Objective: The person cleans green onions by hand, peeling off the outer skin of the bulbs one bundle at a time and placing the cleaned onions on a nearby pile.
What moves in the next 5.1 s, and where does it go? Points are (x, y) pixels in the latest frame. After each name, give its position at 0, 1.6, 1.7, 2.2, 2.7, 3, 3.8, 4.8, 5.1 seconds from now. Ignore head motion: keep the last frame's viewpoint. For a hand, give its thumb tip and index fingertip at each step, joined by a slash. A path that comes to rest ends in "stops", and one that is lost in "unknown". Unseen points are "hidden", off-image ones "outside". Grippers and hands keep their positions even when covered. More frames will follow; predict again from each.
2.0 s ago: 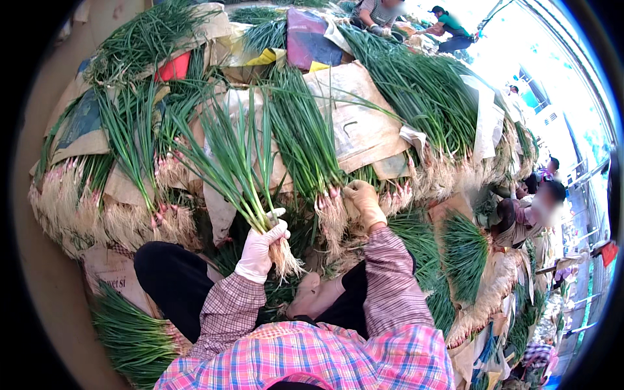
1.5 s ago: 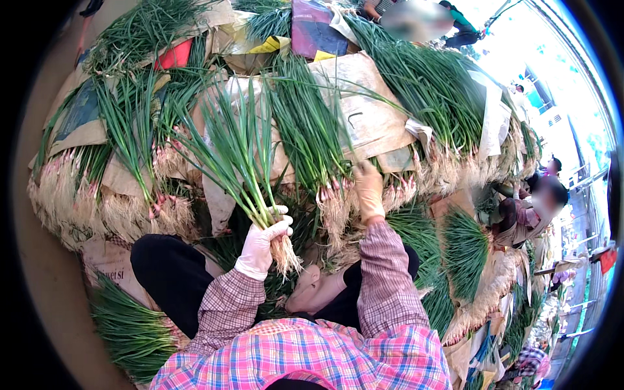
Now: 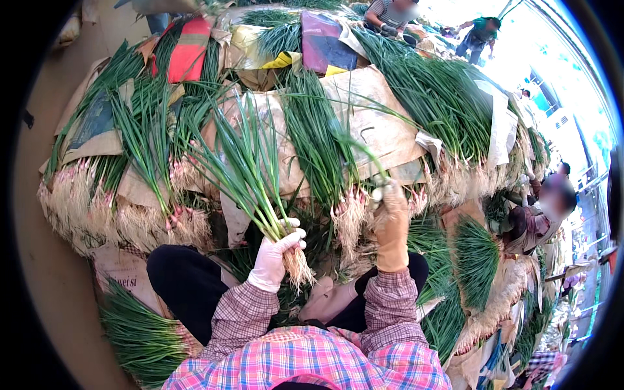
bunch of green onions: (255, 190) (237, 176) (259, 174) (254, 181) (234, 179) (247, 172) (236, 175) (236, 167) (257, 176)
folded white sack: (429, 306) (411, 318) (411, 326) (413, 322) (412, 313) (428, 318) (427, 315) (433, 295) (433, 295)
left hand: (296, 233)/(295, 222) (263, 222)/(266, 224) (282, 230)/(282, 225) (283, 235)/(284, 231) (266, 220)/(266, 215) (262, 215)/(262, 212) (271, 235)/(270, 231) (262, 215)/(265, 214) (277, 227)/(277, 225)
right hand: (386, 183)/(376, 181) (384, 326)/(392, 330) (376, 322)/(381, 320) (364, 314)/(373, 305) (384, 333)/(387, 333) (405, 339)/(402, 341) (363, 281)/(364, 274) (334, 326)/(336, 320) (342, 307)/(343, 306)

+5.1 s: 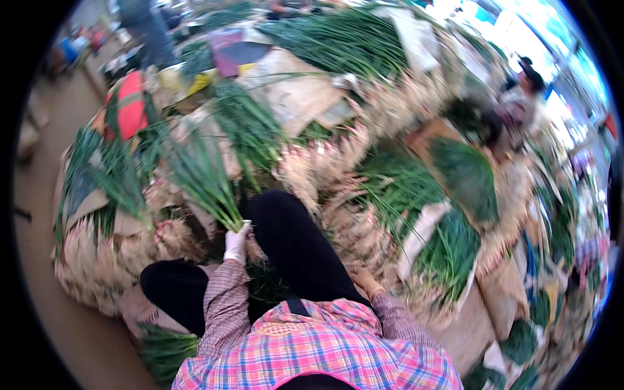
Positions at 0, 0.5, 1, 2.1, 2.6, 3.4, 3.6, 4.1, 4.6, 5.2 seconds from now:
bunch of green onions: (210, 187) (205, 189) (200, 193) (203, 195) (203, 194) (184, 200) (191, 200) (186, 202) (189, 198) (191, 196)
left hand: (245, 223)/(245, 221) (241, 216)/(243, 212) (238, 216)/(241, 212) (245, 221)/(241, 218) (246, 218)/(243, 217) (223, 215)/(220, 214) (229, 215)/(226, 214) (238, 213)/(234, 207) (234, 214)/(234, 207) (240, 215)/(237, 209)
right hand: (346, 274)/(348, 274) (325, 178)/(322, 176) (277, 143)/(280, 139) (289, 175)/(288, 177) (242, 205)/(246, 206) (275, 240)/(274, 238) (291, 141)/(298, 137) (299, 136)/(300, 139) (283, 171)/(284, 166) (270, 145)/(267, 153)

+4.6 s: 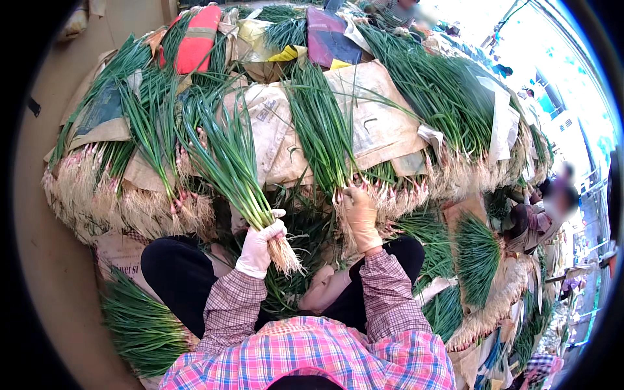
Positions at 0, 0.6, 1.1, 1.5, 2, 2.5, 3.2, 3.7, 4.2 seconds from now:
bunch of green onions: (237, 180) (239, 179) (245, 180) (218, 179) (240, 183) (245, 189) (255, 195) (250, 190) (248, 191)
left hand: (281, 222)/(282, 213) (285, 224)/(284, 216) (288, 228)/(286, 225) (273, 226)/(267, 219) (289, 222)/(285, 212) (294, 231)/(292, 225) (298, 242)/(297, 234) (297, 240)/(298, 234) (291, 236)/(295, 229)
right hand: (342, 196)/(345, 191) (347, 170)/(340, 175) (288, 203)/(286, 207) (292, 223)/(294, 218) (333, 189)/(329, 188) (343, 197)/(350, 190) (304, 205)/(307, 205) (298, 223)/(294, 219) (298, 210)/(287, 215)

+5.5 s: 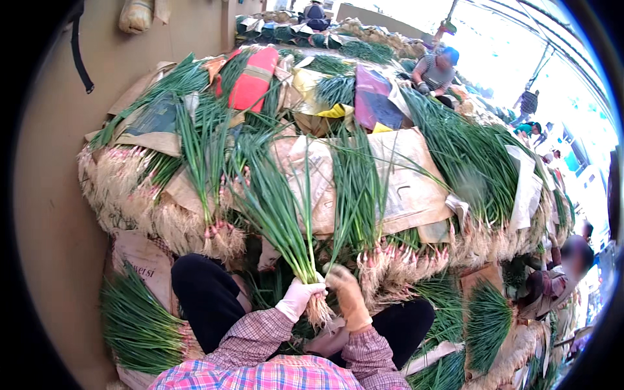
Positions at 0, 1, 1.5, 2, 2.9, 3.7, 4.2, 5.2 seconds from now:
bunch of green onions: (285, 232) (271, 221) (278, 226) (282, 225) (285, 232) (286, 237) stops
left hand: (325, 283)/(323, 280) (301, 272)/(306, 251) (308, 273)/(311, 261) (314, 282)/(313, 277) (319, 290)/(320, 284) (317, 281)/(322, 272) (315, 286)/(318, 278) (323, 285)/(323, 281)
right hand: (330, 269)/(328, 263) (295, 284)/(298, 285) (379, 244)/(382, 246) (321, 259)/(318, 255) (327, 252)/(322, 253) (365, 255)/(360, 257) (321, 277)/(320, 270) (333, 258)/(334, 259)

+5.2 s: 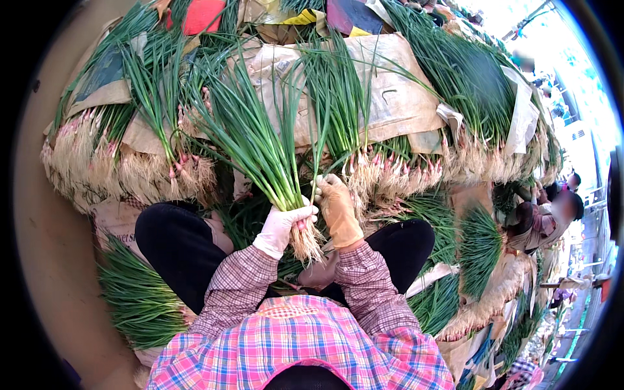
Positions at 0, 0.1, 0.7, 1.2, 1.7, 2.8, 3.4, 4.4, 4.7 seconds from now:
left hand: (311, 208)/(310, 203) (313, 208)/(312, 203) (304, 205)/(308, 192) (309, 214)/(311, 209) (309, 203)/(310, 193) (313, 213)/(311, 211) (297, 201)/(299, 184) (305, 206)/(306, 199) (294, 203)/(296, 195)
right hand: (318, 176)/(320, 177) (322, 175)/(324, 177) (340, 176)/(340, 180) (326, 169)/(321, 171) (341, 164)/(337, 168) (323, 182)/(320, 182) (350, 173)/(349, 169) (314, 173)/(310, 173) (311, 210)/(311, 207)

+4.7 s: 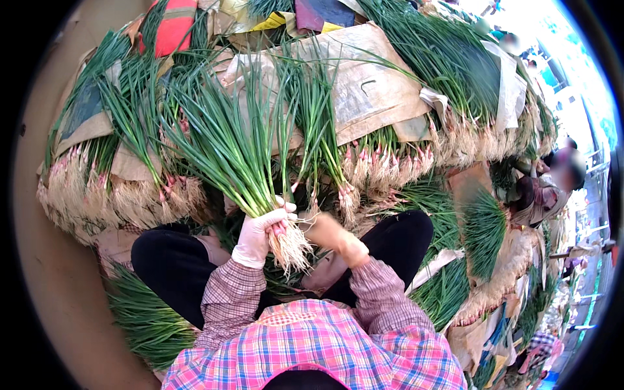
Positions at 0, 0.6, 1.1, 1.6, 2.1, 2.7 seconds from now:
bunch of green onions: (240, 166) (250, 166) (244, 169) (254, 167) (255, 168) (240, 162)
left hand: (284, 211)/(285, 202) (281, 218)/(284, 208) (280, 215)/(285, 201) (288, 215)/(292, 206) (292, 218)/(295, 209) (277, 211)/(285, 190)
right hand: (303, 214)/(303, 212) (289, 185)/(285, 192) (309, 184)/(305, 180) (308, 178)/(314, 168) (297, 184)/(293, 181) (335, 176)/(341, 170)

